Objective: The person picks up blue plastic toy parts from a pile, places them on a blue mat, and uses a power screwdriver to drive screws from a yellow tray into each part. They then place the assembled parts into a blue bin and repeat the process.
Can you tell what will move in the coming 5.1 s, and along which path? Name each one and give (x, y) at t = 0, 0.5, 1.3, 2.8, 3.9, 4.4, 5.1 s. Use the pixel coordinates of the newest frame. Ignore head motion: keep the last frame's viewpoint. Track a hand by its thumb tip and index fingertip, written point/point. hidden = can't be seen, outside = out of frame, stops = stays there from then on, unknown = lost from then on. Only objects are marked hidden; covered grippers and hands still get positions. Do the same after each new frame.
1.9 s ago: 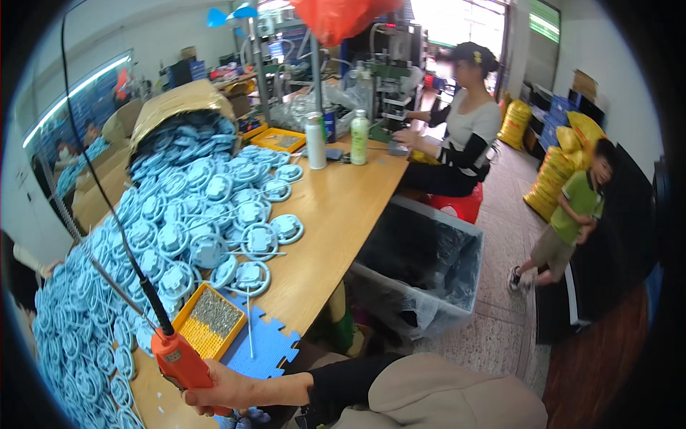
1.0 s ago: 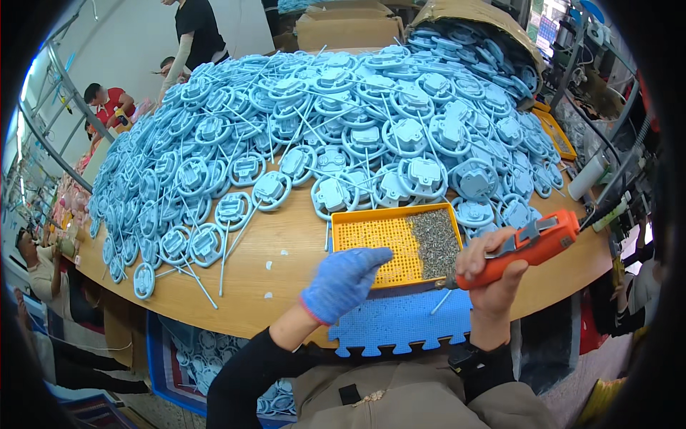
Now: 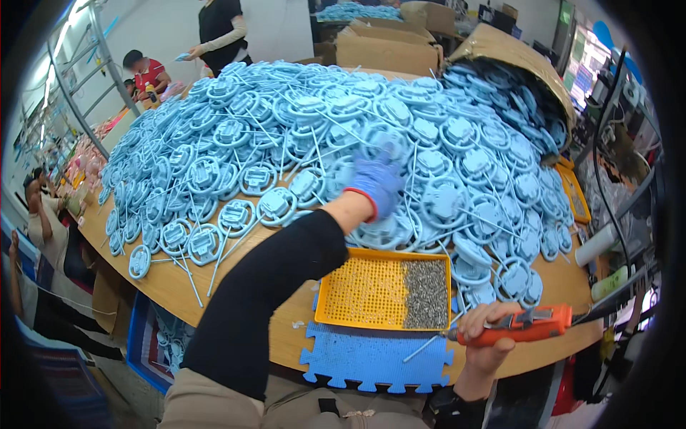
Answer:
orange power screwdriver: (514, 326) (528, 340) (524, 346) (476, 317) (458, 319) (364, 350) (428, 308)
blue toy steering wheel: hidden hidden hidden (355, 284) (350, 353) (347, 355) (344, 351)
left hand: (393, 194)/(401, 180) (366, 205)/(373, 197) (419, 204)/(419, 205) (348, 298)/(350, 250) (355, 369)/(342, 328) (357, 365)/(340, 322) (373, 379)/(378, 357)
right hand: (514, 348)/(493, 314) (519, 363)/(505, 328) (518, 367)/(504, 333) (480, 340)/(452, 300) (460, 340)/(438, 292) (338, 375)/(343, 331) (426, 323)/(411, 291)

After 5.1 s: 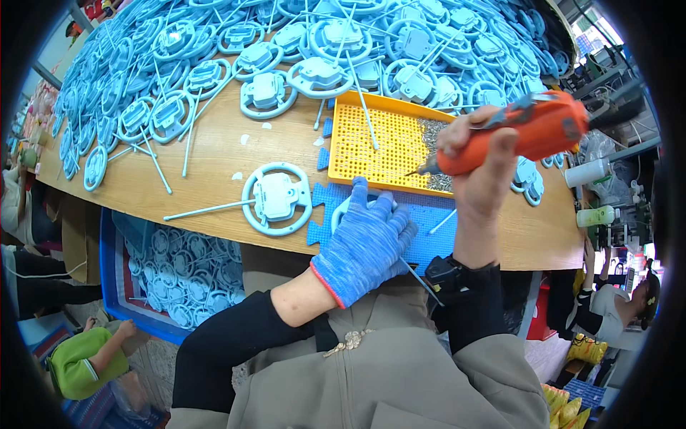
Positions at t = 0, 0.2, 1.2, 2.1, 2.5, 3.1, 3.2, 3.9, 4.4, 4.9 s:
orange power screwdriver: (511, 133) (508, 138) (530, 150) (441, 155) (445, 160) (520, 147) (518, 147) (517, 148) (471, 193) (400, 222)
blue toy steering wheel: (364, 220) (270, 259) hidden hidden hidden hidden hidden hidden hidden hidden
blue toy steering wheel: (277, 198) (277, 198) (280, 215) (336, 223) (336, 224) hidden hidden hidden hidden hidden
blue toy steering wheel: (319, 76) (319, 76) (319, 76) (319, 76) (319, 76) (328, 78) (333, 77) (302, 219) (312, 225) (312, 226)
left hand: (401, 256)/(410, 225) (295, 285)/(299, 275) (287, 238)/(292, 185) (354, 234)/(345, 184) (346, 239)/(339, 181) (310, 92)/(334, 55) (313, 85)/(345, 58) (303, 250)/(327, 227) (319, 277)/(332, 266) (326, 254)/(307, 198)
right hand: (521, 144)/(478, 119) (501, 141)/(468, 125) (560, 171)/(500, 122) (385, 206)/(385, 162) (406, 192)/(378, 163) (521, 155)/(485, 132) (514, 155)/(481, 134) (506, 155)/(482, 133) (506, 250)/(410, 174) (380, 297)/(338, 216)

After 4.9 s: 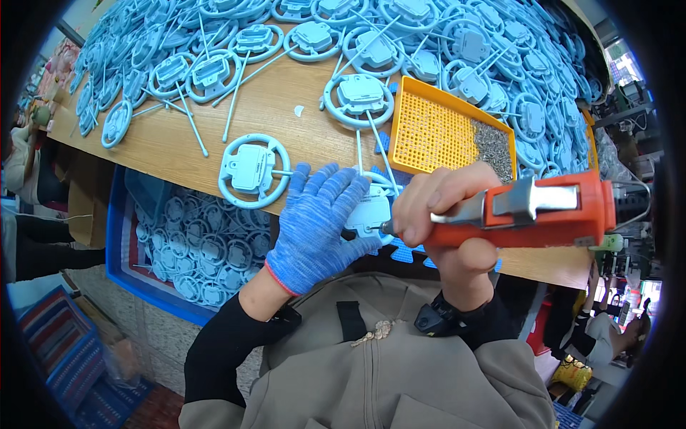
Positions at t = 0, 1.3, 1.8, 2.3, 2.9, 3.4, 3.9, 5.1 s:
orange power screwdriver: (512, 214) (555, 151) (553, 152) (583, 200) (561, 244) (559, 209) (551, 140) (529, 127)
blue toy steering wheel: (367, 209) (282, 220) (282, 220) (282, 220) (282, 220) (282, 220) (366, 252) hidden
blue toy steering wheel: (359, 100) (350, 91) (341, 83) (408, 236) (409, 233) (412, 227) (452, 278) hidden
blue toy steering wheel: (254, 169) (254, 169) (254, 169) (254, 169) (254, 169) (254, 169) (254, 169) (282, 217)
left hand: (374, 239)/(365, 179) (350, 142)/(327, 87) (314, 136)/(313, 89) (353, 241)/(389, 233) (357, 236)/(391, 227) (360, 232)/(392, 216) (423, 308)/(452, 300) (293, 241)/(297, 193)
right hand: (499, 283)/(437, 201) (549, 155)/(522, 134) (553, 157)/(524, 134) (609, 245)/(560, 174) (554, 293)/(515, 230) (563, 253)/(512, 204) (557, 149)/(517, 123) (526, 126)/(496, 117)

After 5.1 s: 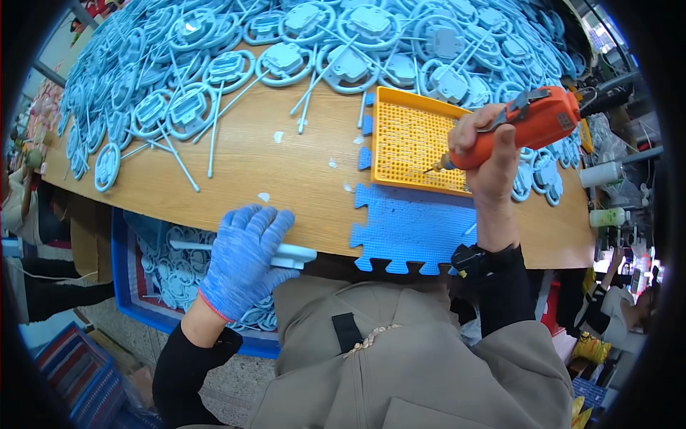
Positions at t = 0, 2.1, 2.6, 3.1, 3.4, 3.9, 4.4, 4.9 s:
orange power screwdriver: (514, 129) (536, 163) (564, 163) (540, 133) (529, 122) (546, 132) (544, 198) (544, 193)
blue toy steering wheel: (369, 26) (369, 26) (372, 50) (368, 150) (379, 229) (400, 223) (404, 224) (404, 218)
left hand: (292, 265)/(289, 221) (248, 256)/(247, 238) (362, 76)/(371, 36) (335, 161)/(349, 114) (348, 241)/(355, 196) (391, 255)/(383, 196) (407, 240)/(388, 190) (415, 237)/(408, 197)
right hand: (511, 130)/(480, 121) (554, 205)/(489, 161) (576, 190)/(529, 153) (546, 146)/(504, 119) (525, 126)/(491, 115) (558, 145)/(511, 117) (539, 236)/(494, 176) (579, 241)/(513, 177)

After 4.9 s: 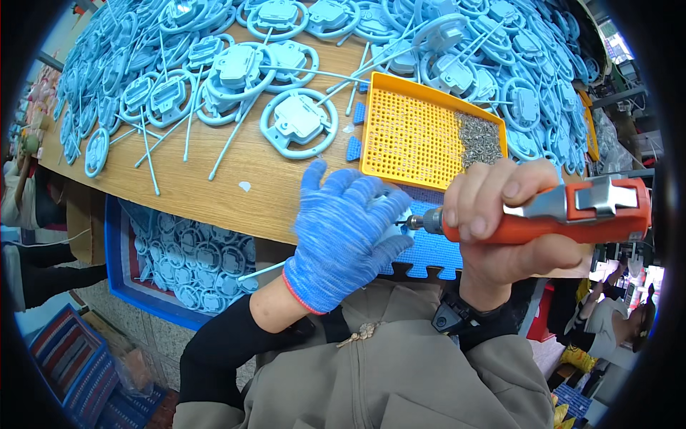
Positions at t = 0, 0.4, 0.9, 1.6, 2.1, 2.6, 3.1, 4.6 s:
orange power screwdriver: (547, 212) (567, 244) (577, 255) (546, 225) (531, 213) (549, 195) (585, 260) (545, 153)
blue toy steering wheel: (384, 220) (399, 228) (395, 244) (386, 256) (380, 233) (361, 293) hidden hidden
blue toy steering wheel: (299, 122) (299, 122) (299, 122) (299, 122) (299, 122) (299, 122) (299, 122) (302, 186)
left hand: (398, 239)/(392, 196) (404, 247)/(405, 230) (405, 266)/(408, 245) (394, 244)/(389, 173) (395, 240)/(391, 181) (366, 258)/(362, 205) (410, 302)/(408, 264) (318, 189)/(305, 139)
right hand: (580, 275)/(511, 188) (598, 309)/(555, 226) (612, 306)/(579, 242) (563, 282)/(500, 195) (515, 267)/(474, 187) (591, 216)/(538, 175) (638, 287)/(609, 242) (560, 176)/(515, 129)

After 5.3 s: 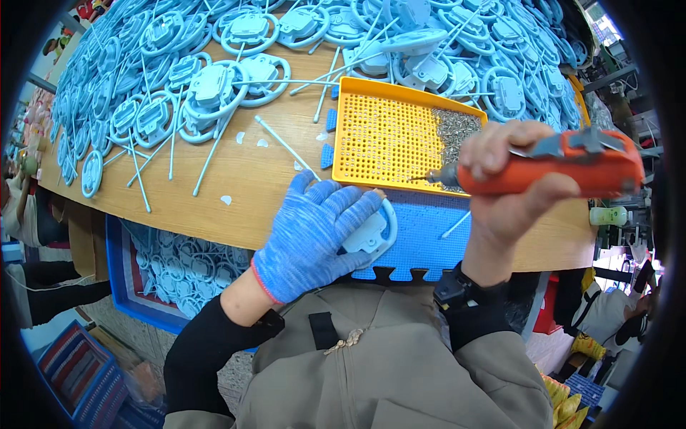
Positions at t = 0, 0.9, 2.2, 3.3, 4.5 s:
orange power screwdriver: (549, 166) (503, 238) (523, 132) (486, 227) (523, 136)
blue toy steering wheel: (413, 43) (413, 43) (388, 33) (339, 244) hidden
blue toy steering wheel: (215, 88) (215, 88) (215, 88) (215, 88) (249, 163)
left hand: (369, 250)/(380, 197) (378, 252)/(379, 188) (376, 51)/(375, 28) (327, 240)/(333, 217) (257, 180)/(246, 125)
right hand: (572, 212)/(508, 133) (473, 307)/(425, 224) (528, 146)/(481, 120) (482, 289)/(415, 202) (522, 142)/(482, 122)

